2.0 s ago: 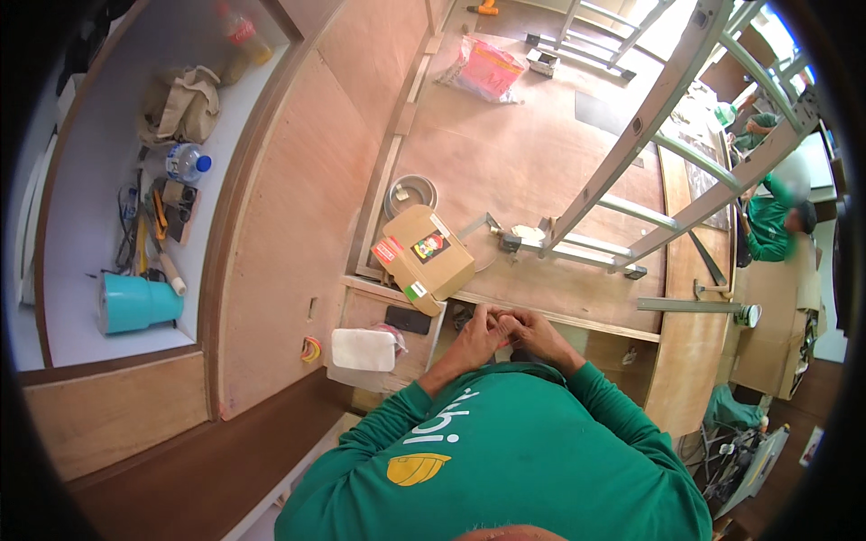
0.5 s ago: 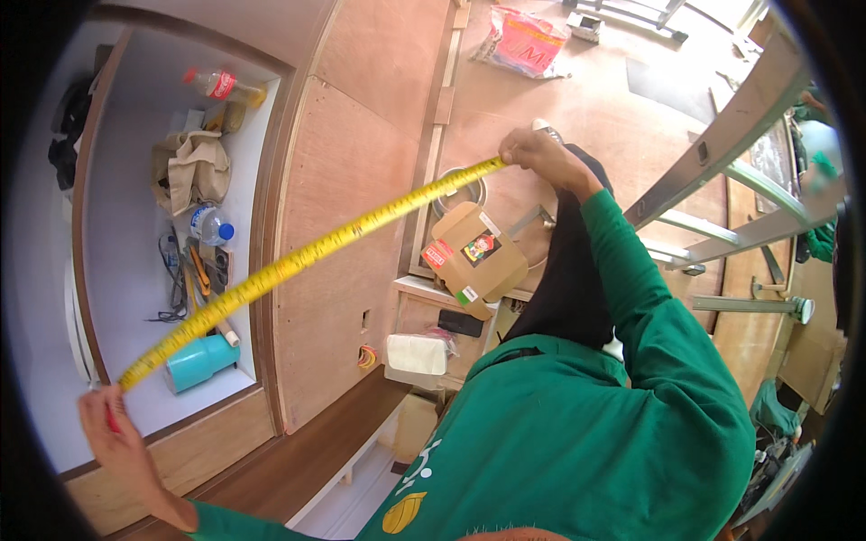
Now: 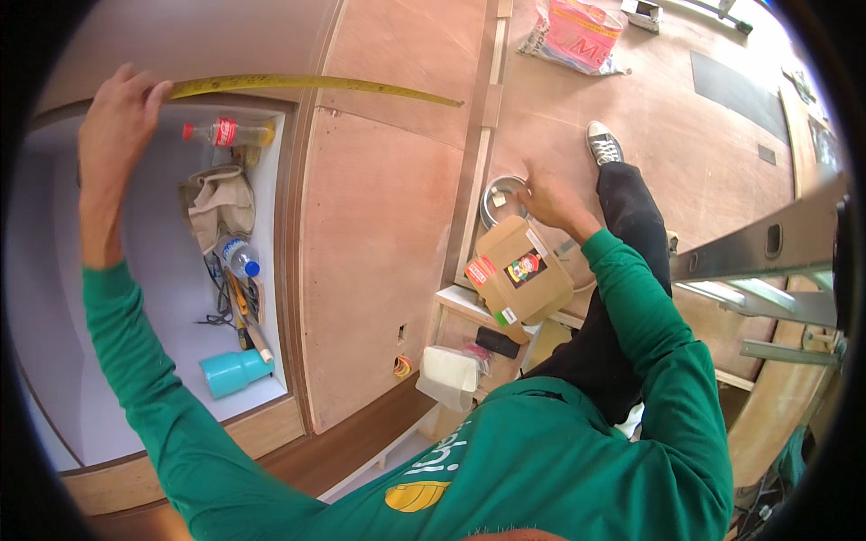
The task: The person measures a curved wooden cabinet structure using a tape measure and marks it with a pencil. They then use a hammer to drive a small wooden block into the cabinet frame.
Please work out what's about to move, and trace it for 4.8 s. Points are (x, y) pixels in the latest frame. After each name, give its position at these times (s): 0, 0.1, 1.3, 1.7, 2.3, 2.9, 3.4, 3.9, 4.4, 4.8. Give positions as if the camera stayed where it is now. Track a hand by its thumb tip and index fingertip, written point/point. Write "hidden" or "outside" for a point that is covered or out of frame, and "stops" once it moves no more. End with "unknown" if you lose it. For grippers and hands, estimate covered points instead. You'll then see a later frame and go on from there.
red tape measure with yellow blade: (152, 95) (186, 53) (331, 24) (297, 78) (138, 18) (206, 23) (205, 21) outside outside outside
left hand: (165, 79)/(153, 82) (197, 39)/(182, 43) (343, 18)/(326, 18) (304, 62)/(287, 64) (145, 5)/(131, 18) (217, 12)/(201, 19) (218, 9)/(201, 19) outside outside outside
right hand: (525, 190)/(533, 161) (522, 182)/(530, 154) (497, 107)/(514, 78) (484, 121)/(486, 125) (476, 124)/(501, 97) (476, 134)/(499, 109) (480, 136)/(503, 111) (479, 134)/(500, 111) (471, 131)/(493, 104) (469, 141)/(487, 119)

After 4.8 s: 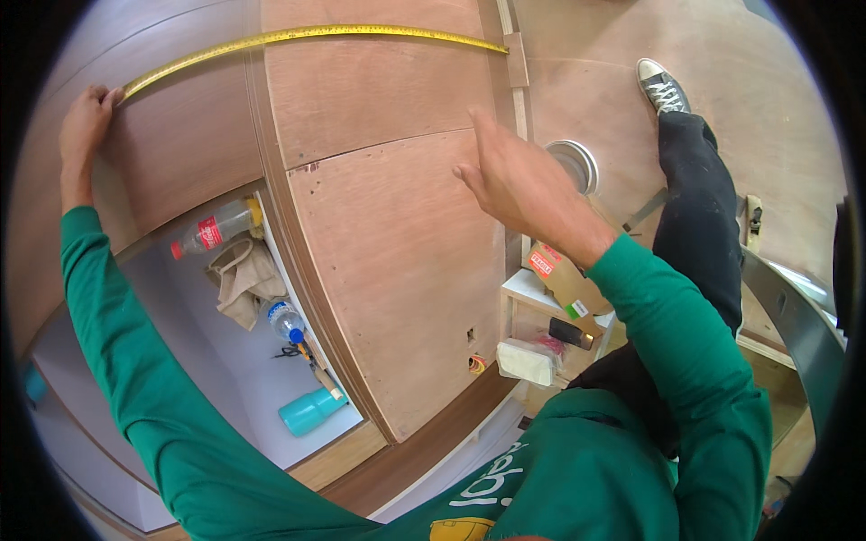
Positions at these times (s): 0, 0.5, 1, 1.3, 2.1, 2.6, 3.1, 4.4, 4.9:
red tape measure with yellow blade: (107, 103) (95, 116) (91, 120) (88, 129) (94, 125) (96, 126) (97, 128) (118, 131) (118, 122)
left hand: (114, 91)/(102, 100) (106, 103)/(90, 126) (104, 106)/(87, 131) (99, 113)/(88, 135) (108, 110)/(88, 136) (107, 113)/(87, 138) (110, 116)/(95, 137) (119, 122)/(110, 123) (120, 115)/(110, 118)
right hand: (468, 170)/(485, 127) (494, 237)/(479, 187) (494, 242)/(496, 181) (492, 238)/(494, 179) (504, 239)/(503, 171) (505, 237)/(501, 166) (510, 230)/(508, 152) outside outside

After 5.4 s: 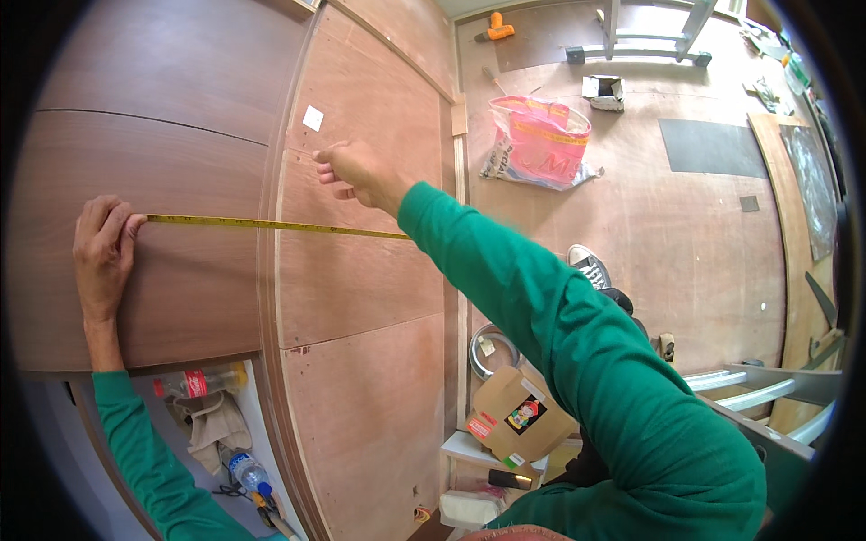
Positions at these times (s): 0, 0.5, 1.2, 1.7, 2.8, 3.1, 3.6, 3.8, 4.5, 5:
red tape measure with yellow blade: (130, 220) (131, 224) (128, 223) (122, 214) (131, 173) (130, 202) (127, 204) (125, 202) stops
left hand: (131, 217)/(123, 211) (133, 218)/(124, 212) (128, 217)/(121, 210) (124, 197)/(122, 188) (135, 169)/(132, 166) (141, 191)/(129, 196) (141, 195)/(123, 198) (141, 196)/(121, 197) (139, 197)/(117, 194) (137, 198)/(115, 192)
right hand: (319, 156)/(319, 162) (412, 296)/(414, 283) (426, 328)/(435, 305) (420, 330)/(429, 303) (420, 354)/(427, 335) (420, 356)/(427, 341) stops

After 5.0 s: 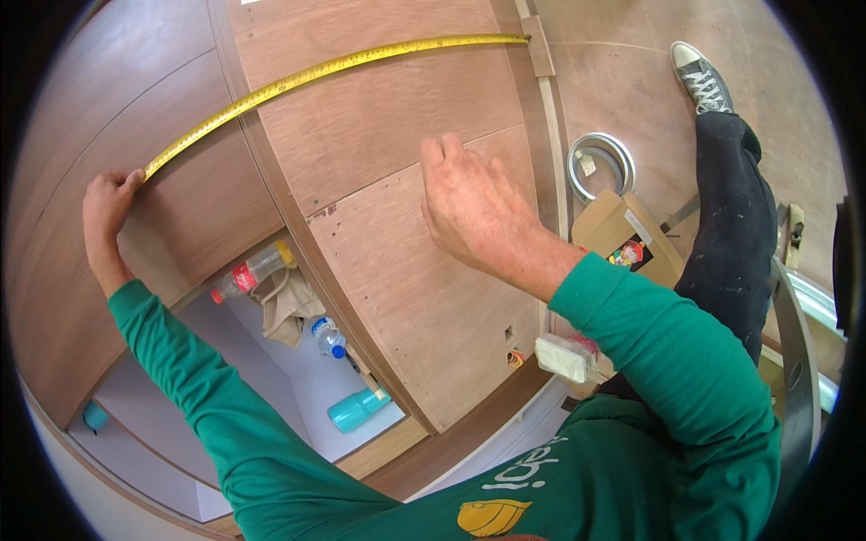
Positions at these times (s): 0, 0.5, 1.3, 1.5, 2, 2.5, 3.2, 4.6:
red tape measure with yellow blade: (129, 185) (128, 183) (127, 180) (124, 197) (330, 447) (445, 446) (576, 415) (753, 440)
left hand: (137, 172)/(124, 182) (137, 171)/(124, 180) (136, 169)/(123, 178) (125, 190)/(118, 199) (329, 437)/(326, 439) (448, 443)/(447, 441) (567, 398)/(578, 400) (754, 452)/(756, 437)
right hand: (448, 195)/(443, 175) (446, 192)/(441, 172) (442, 188)/(437, 167) (448, 187)/(445, 164) (585, 315)/(580, 285) unknown

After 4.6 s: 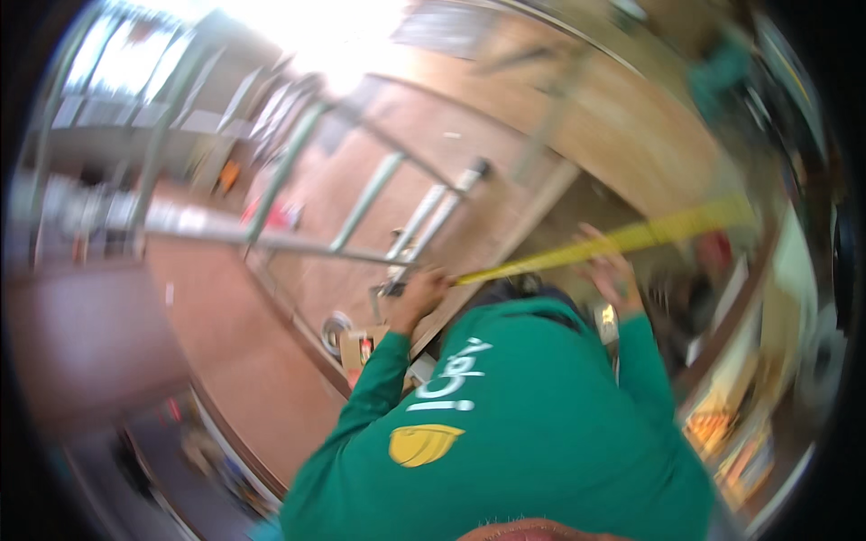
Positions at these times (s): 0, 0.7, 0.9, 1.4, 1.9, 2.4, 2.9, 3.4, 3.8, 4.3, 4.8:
red tape measure with yellow blade: (438, 284) (521, 272) (557, 266) (584, 250) (574, 235) (574, 231) stops
left hand: (456, 281)/(449, 283) (534, 270)/(524, 274) (576, 264)/(563, 266) (590, 250)/(585, 254) (583, 234)/(579, 230) (582, 230)/(578, 228) (581, 226)/(576, 225) stops
right hand: (602, 246)/(587, 230) (552, 222)/(544, 240) (583, 220)/(578, 237) (612, 235)/(602, 230) (623, 230)/(628, 213) (624, 229)/(628, 213) (619, 226)/(626, 212) stops

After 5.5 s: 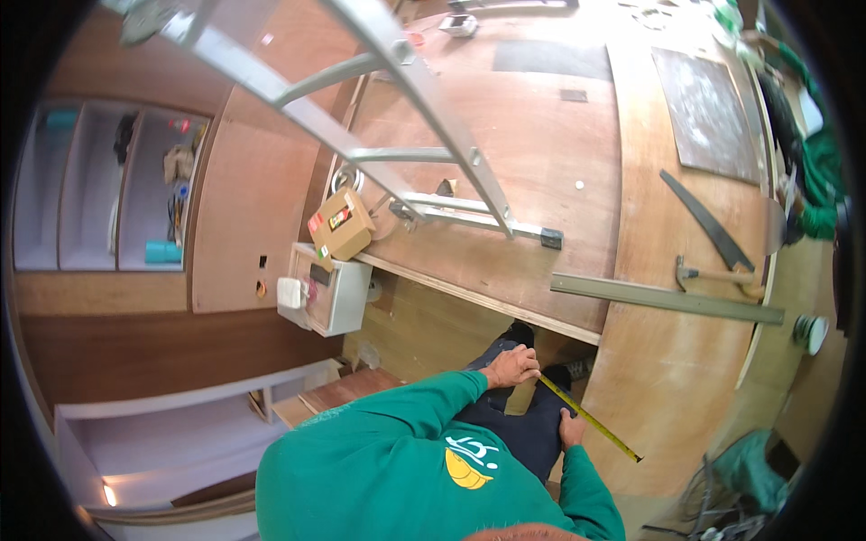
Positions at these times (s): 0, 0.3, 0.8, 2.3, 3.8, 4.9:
red tape measure with yellow blade: (529, 369) (504, 351) (452, 341) (596, 273) (637, 295) (635, 304)
left hand: (537, 374)/(533, 370) (513, 353)/(512, 352) (462, 335)/(461, 337) (593, 289)/(592, 277) (629, 308)/(630, 290) (628, 320)/(638, 302)
right hand: (561, 411)/(571, 411) (595, 425)/(598, 427) (565, 360)/(568, 356) (467, 408)/(466, 407) (541, 384)/(544, 383) (537, 392)/(540, 391)

